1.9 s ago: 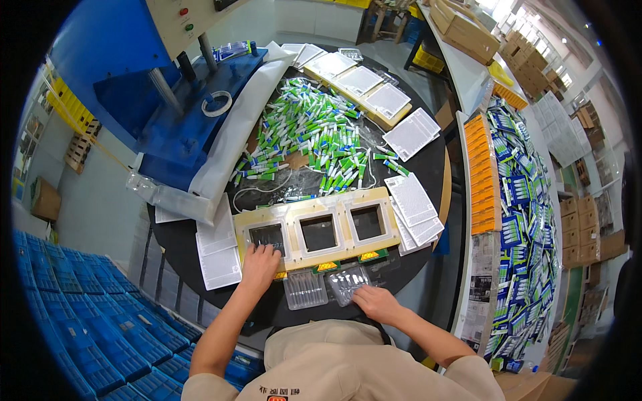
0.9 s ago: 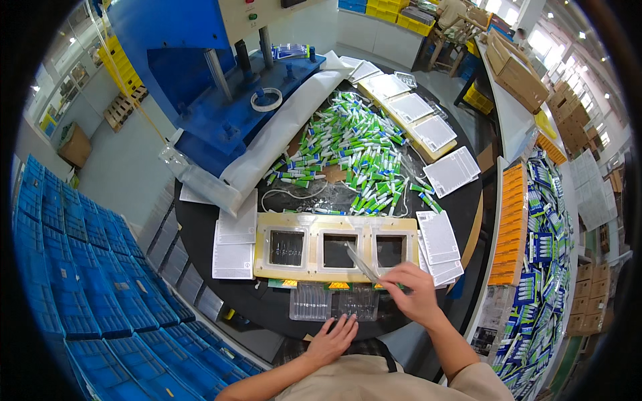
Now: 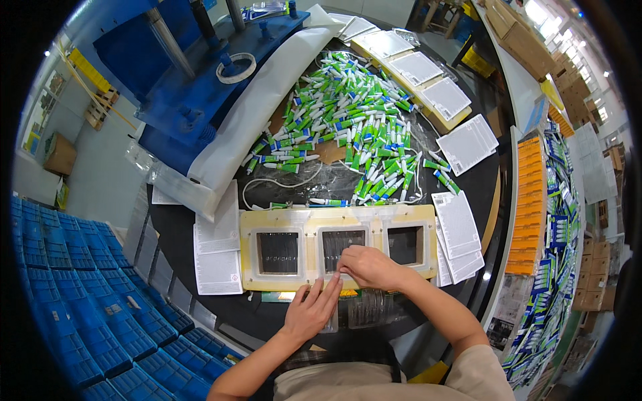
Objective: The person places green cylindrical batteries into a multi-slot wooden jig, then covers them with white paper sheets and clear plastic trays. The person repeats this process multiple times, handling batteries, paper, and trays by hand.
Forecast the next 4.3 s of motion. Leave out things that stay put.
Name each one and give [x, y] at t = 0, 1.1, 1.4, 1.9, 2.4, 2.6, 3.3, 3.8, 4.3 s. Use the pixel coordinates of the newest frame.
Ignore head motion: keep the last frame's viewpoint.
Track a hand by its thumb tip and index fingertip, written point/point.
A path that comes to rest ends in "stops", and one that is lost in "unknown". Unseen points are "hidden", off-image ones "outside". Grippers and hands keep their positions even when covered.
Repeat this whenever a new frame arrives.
green and white tube: [328, 203] [328, 203] [328, 203] [329, 203] [323, 216] [276, 255] [270, 249] stops
green and white tube: hidden hidden hidden hidden hidden hidden hidden [320, 261] [288, 250]
left hand: [333, 300]/[337, 282] [275, 185]/[273, 170] [270, 177]/[269, 168] [251, 255]/[251, 246] [269, 270]/[267, 256] [271, 273]/[270, 257] [264, 174]/[263, 169] [278, 176]/[279, 169] [263, 273]/[254, 263]
right hand: [343, 272]/[343, 271] [405, 277]/[403, 271] [405, 277]/[403, 271] [348, 205]/[351, 200] [314, 224]/[313, 213] [292, 270]/[284, 259] [306, 171]/[311, 166] [326, 268]/[321, 246] [295, 265]/[292, 254]

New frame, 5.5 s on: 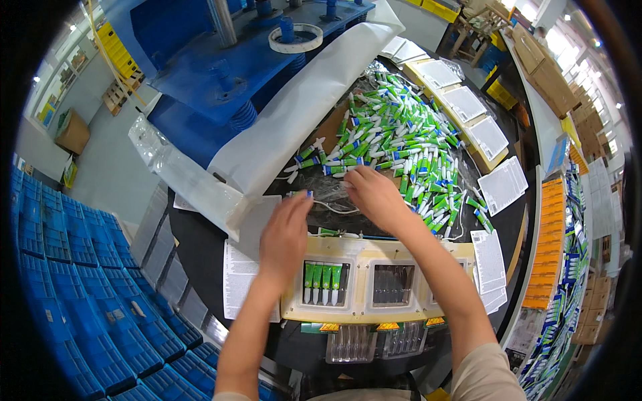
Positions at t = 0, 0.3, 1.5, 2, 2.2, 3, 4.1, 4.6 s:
green and white tube: [346, 183] [353, 286] [438, 351] [426, 362] hidden hidden hidden hidden
green and white tube: [302, 194] [302, 193] [340, 281] [341, 282] stops
green and white tube: hidden hidden hidden hidden hidden [385, 208] [381, 278] [372, 278]
green and white tube: hidden hidden hidden hidden hidden hidden [414, 221] [388, 279]
left hand: [304, 221]/[310, 202] [298, 206]/[298, 197] [345, 314]/[330, 280] [327, 309]/[321, 276] [325, 310]/[320, 275] [381, 219]/[376, 209] [377, 298]/[377, 285] [369, 297]/[371, 284]
right hand: [353, 192]/[346, 178] [356, 297]/[356, 289] [442, 346]/[434, 345] [430, 355]/[429, 352] [447, 331]/[443, 330] [416, 209]/[408, 201] [413, 229]/[416, 223] [377, 290]/[385, 282]

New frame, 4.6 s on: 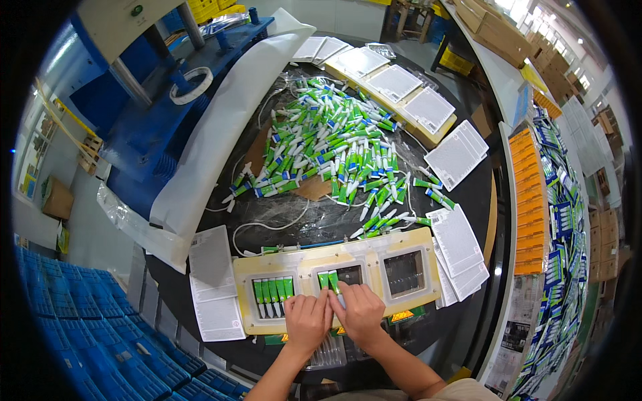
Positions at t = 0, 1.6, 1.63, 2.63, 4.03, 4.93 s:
green and white tube: hidden [332, 309] [336, 309] [351, 281] [380, 282] [380, 282]
green and white tube: hidden [394, 220] [394, 220] [363, 284] hidden [361, 283]
left hand: [329, 302]/[326, 290] [332, 311]/[323, 305] [338, 311]/[330, 305] [351, 309]/[351, 294] [378, 286]/[388, 266] [390, 293]/[395, 279]
right hand: [334, 295]/[340, 285] [352, 315]/[346, 306] [351, 315]/[345, 307] [365, 299]/[368, 288] [411, 270]/[406, 260] [403, 278]/[408, 267]

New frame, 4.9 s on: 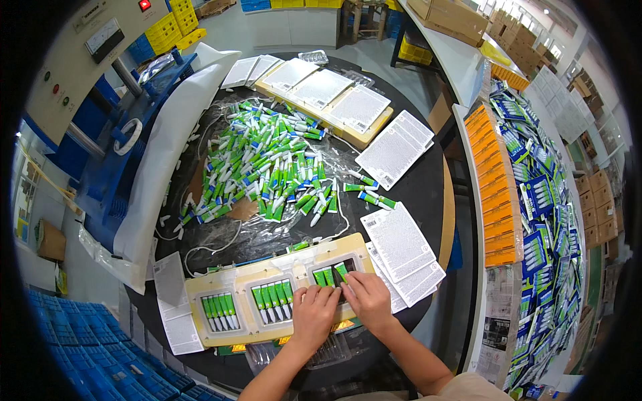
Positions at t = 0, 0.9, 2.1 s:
green and white tube: [373, 200] [373, 200] [365, 265]
left hand: [333, 303]/[336, 289] [324, 306]/[324, 296] [312, 217]/[310, 215]
right hand: [346, 286]/[348, 276] [337, 293]/[337, 279] [373, 278]/[372, 269]

